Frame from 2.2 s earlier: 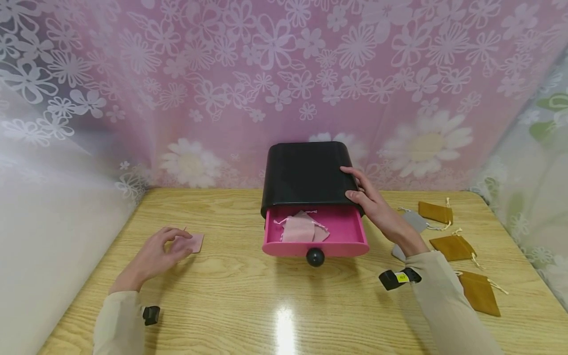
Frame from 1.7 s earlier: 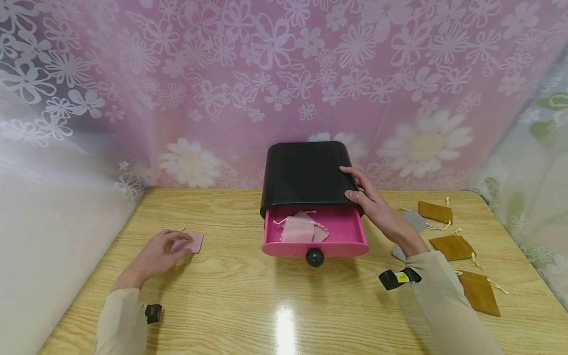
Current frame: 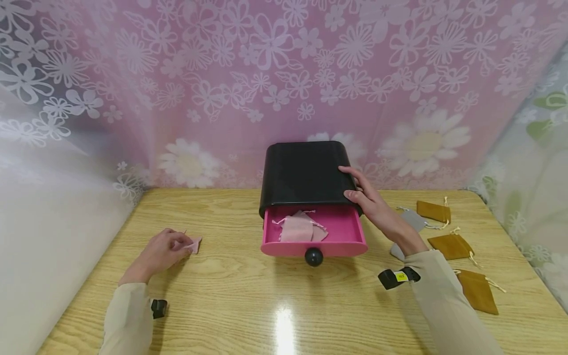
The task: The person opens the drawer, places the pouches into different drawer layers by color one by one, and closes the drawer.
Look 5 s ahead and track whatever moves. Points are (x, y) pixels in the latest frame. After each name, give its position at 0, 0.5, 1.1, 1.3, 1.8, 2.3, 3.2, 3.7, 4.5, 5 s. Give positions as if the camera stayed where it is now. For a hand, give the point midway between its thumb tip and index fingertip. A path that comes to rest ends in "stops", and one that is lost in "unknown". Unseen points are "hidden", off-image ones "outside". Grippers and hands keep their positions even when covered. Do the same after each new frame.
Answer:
pink drawstring pouch: (190, 245) (190, 245) (193, 236) (195, 233) (199, 224) (204, 217) (222, 212) (236, 211) (266, 221) (293, 229)
left hand: (200, 248) (201, 246) (202, 236) (203, 233) (208, 225) (212, 220) (227, 217) (241, 217) (269, 228) (294, 233)

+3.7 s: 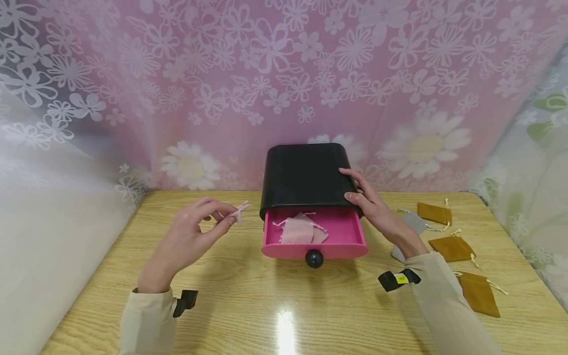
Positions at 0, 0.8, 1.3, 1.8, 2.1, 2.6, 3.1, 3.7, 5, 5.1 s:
pink drawstring pouch: (237, 213) (265, 223) (293, 231) (310, 227) (312, 227) (311, 233) (304, 233) stops
left hand: (242, 219) (269, 230) (294, 235) (310, 231) (312, 230) (309, 231) (312, 246) (315, 264) (315, 269) (315, 270)

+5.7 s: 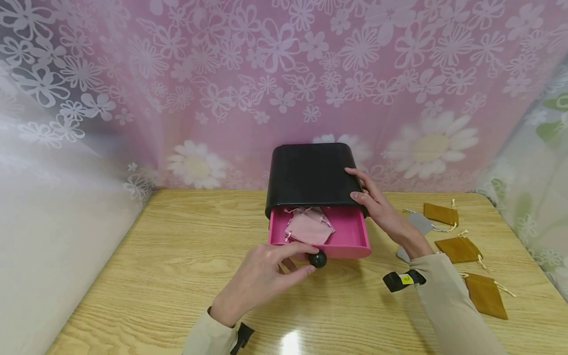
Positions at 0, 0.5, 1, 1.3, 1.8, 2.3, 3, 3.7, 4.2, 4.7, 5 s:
pink drawer with black knob: (320, 248) (320, 244) (321, 238) (320, 234) (319, 227) (318, 222) (318, 217) (318, 212) stops
left hand: (320, 264) (321, 259) (322, 252) (321, 248) (320, 240) (321, 235) (321, 228) (321, 224) (320, 224) (312, 222) (296, 209)
right hand: (353, 180) (353, 180) (354, 180) (354, 180) (355, 180) (354, 180) (354, 180) (355, 180) (356, 181) (360, 183) (364, 188)

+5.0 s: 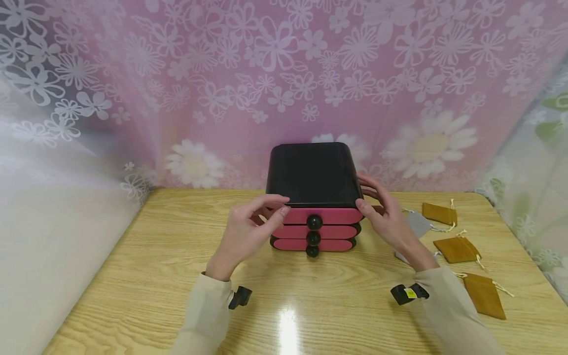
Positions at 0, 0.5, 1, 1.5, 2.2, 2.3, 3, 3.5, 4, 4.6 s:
pink drawer with black knob: (323, 232) (323, 232) (323, 232) (323, 232) (323, 232) (323, 232) (318, 228) (319, 229) (316, 235) (314, 240)
left hand: (294, 209) (284, 192) (281, 185) (284, 179) (286, 174) (286, 173) (287, 172) stops
right hand: (363, 188) (368, 198) (373, 209) (369, 226) (335, 241) (331, 242) (318, 242) (319, 243) (319, 249) (319, 255)

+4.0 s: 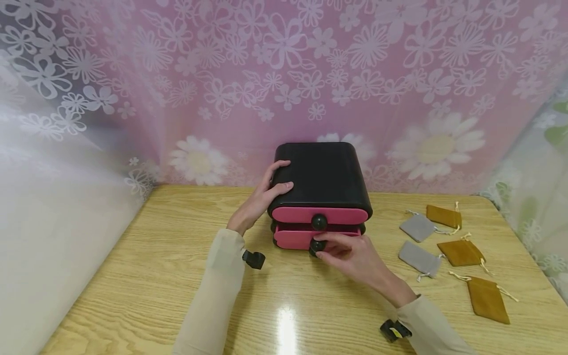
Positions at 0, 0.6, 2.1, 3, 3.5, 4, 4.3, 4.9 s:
pink drawer with black knob: (324, 235) (322, 240) (320, 254) (320, 263) stops
right hand: (323, 249) (323, 255) (327, 273) (327, 284) (329, 285) (344, 287) (364, 283) (380, 276)

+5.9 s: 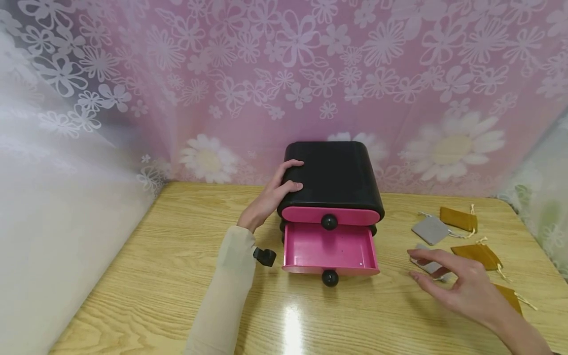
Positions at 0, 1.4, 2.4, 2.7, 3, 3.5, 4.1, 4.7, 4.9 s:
gray drawstring pouch: (430, 264) (431, 262) (422, 262) (421, 263) (420, 265) (417, 262) (413, 262) (408, 261) (407, 260)
right hand: (416, 268) (433, 264) (428, 263) (428, 263) (428, 262) (426, 260) (420, 260) stops

